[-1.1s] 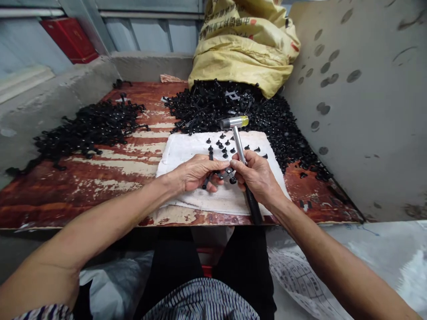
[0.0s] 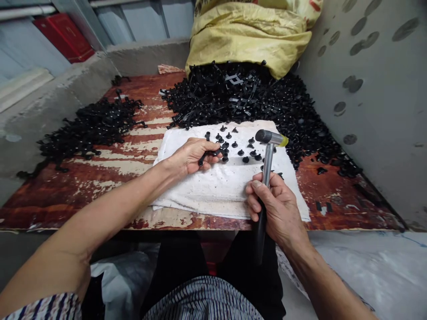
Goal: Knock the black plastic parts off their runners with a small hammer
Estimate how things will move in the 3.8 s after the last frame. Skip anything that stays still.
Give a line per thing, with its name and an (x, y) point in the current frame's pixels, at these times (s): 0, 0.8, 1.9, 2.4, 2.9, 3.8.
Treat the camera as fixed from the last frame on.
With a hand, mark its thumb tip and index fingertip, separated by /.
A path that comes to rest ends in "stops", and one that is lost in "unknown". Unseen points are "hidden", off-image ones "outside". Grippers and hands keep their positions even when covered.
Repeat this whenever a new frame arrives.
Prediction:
small hammer with yellow and black head: (265, 187) (265, 185) (260, 159) (269, 151) (280, 166) (302, 196)
black branched plastic runner: (211, 153) (210, 153) (211, 148) (211, 151) (210, 153) (232, 169)
left hand: (220, 147)/(218, 146) (221, 148)/(220, 146) (219, 147)/(218, 147) (219, 150)/(219, 149) (221, 148)/(218, 151) (241, 165)/(235, 167)
right hand: (252, 180)/(257, 181) (252, 181)/(257, 180) (263, 169)/(250, 139) (265, 169)/(252, 137) unknown

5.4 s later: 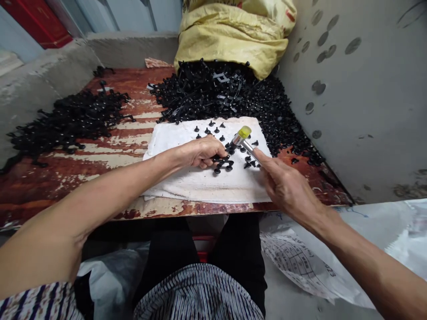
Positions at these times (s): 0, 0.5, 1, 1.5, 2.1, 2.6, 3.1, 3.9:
small hammer with yellow and black head: (263, 163) (265, 165) (275, 175) (261, 173) (270, 173) (271, 173) (271, 173) (263, 152)
black branched plastic runner: (219, 159) (219, 159) (239, 165) (221, 159) (220, 153) (221, 153) (221, 153) (217, 149)
left hand: (225, 158)/(221, 154) (226, 160)/(220, 157) (226, 152)/(216, 165) (225, 152)/(225, 160) (227, 151)/(223, 154) (228, 150)/(223, 155) (229, 150)/(220, 155) (227, 149)/(216, 153)
right hand: (270, 169)/(258, 143) (267, 170)/(258, 150) (256, 169)/(262, 174) (252, 170)/(250, 173) (262, 164)/(262, 168) (262, 164)/(264, 168) (265, 164)/(263, 168) (265, 159)/(251, 137)

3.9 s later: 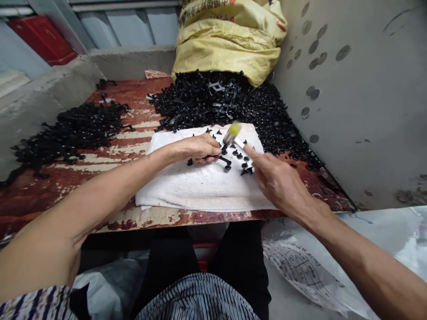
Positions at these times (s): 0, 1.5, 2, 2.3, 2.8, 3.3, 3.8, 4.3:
small hammer with yellow and black head: (257, 159) (304, 153) (309, 156) (311, 159) (303, 166) stops
right hand: (260, 166)/(245, 144) (291, 136)/(298, 148) (297, 137)/(300, 148) (304, 143)/(306, 149) (297, 152)/(299, 149) (296, 153)/(299, 150) stops

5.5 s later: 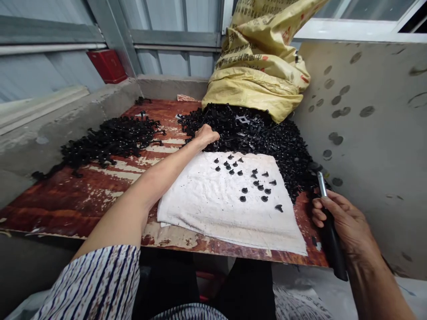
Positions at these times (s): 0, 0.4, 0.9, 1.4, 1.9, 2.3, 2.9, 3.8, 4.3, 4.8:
black cross-shaped plastic runner: hidden (203, 129) (189, 139) (200, 154) (209, 188) (210, 197) (214, 197) (224, 205) (227, 208) (228, 206)
tangled black plastic runners: hidden (202, 137) (183, 150) (184, 156) (190, 160) (195, 163) stops
left hand: (218, 141)/(214, 134) (208, 127)/(206, 122) (196, 128)/(194, 128) (200, 149)/(202, 146) (209, 183)/(216, 185) (203, 195)/(188, 206) (210, 196)/(200, 189) (229, 197)/(232, 200) (235, 198)/(235, 202) (240, 199)/(235, 201)

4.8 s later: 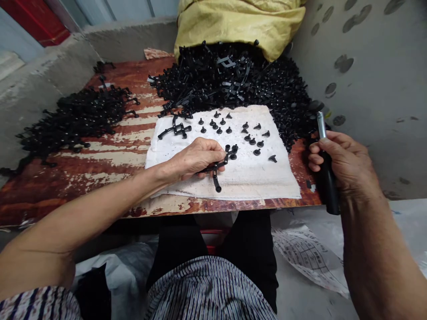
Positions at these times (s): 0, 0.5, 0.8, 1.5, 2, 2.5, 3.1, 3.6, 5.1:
small hammer with yellow and black head: (325, 154) (324, 153) (325, 154) (324, 153) (290, 175) (270, 189) (267, 196) stops
black cross-shaped plastic runner: (216, 166) (216, 166) (216, 166) (215, 164) (209, 155) (198, 162) (206, 170) stops
left hand: (228, 156)/(222, 159) (226, 155)/(224, 159) (227, 156)/(224, 159) (226, 157)/(223, 160) (220, 147)/(216, 150) (209, 155)/(206, 156) (219, 160)/(214, 164) stops
right hand: (312, 143)/(322, 138) (311, 141)/(322, 138) (311, 142)/(321, 138) (311, 140)/(319, 134) (275, 175)/(264, 151) (267, 194)/(255, 169) (262, 199)/(252, 176) stops

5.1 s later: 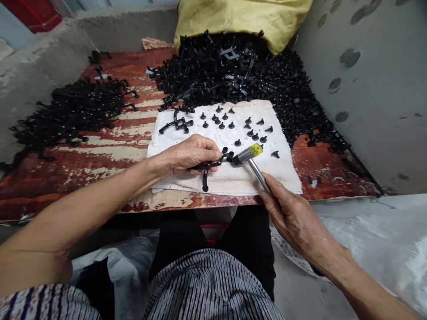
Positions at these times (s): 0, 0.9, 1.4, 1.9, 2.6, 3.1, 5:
small hammer with yellow and black head: (270, 194) (284, 182) (269, 176) (271, 166) (257, 159) (277, 176) (283, 159)
black cross-shaped plastic runner: (207, 165) (208, 165) (207, 165) (222, 179) (223, 160) (223, 143) (224, 142)
left hand: (224, 158)/(218, 161) (221, 159)/(218, 163) (219, 161)/(217, 165) (234, 173)/(229, 179) (236, 155)/(228, 154) (230, 139)/(225, 137) (231, 138)/(224, 132)
right hand: (263, 193)/(254, 172) (280, 190)/(274, 151) (276, 191)/(268, 154) (253, 165)/(254, 165) (240, 151)/(245, 160) (265, 168)/(264, 174) (279, 164)/(272, 127)

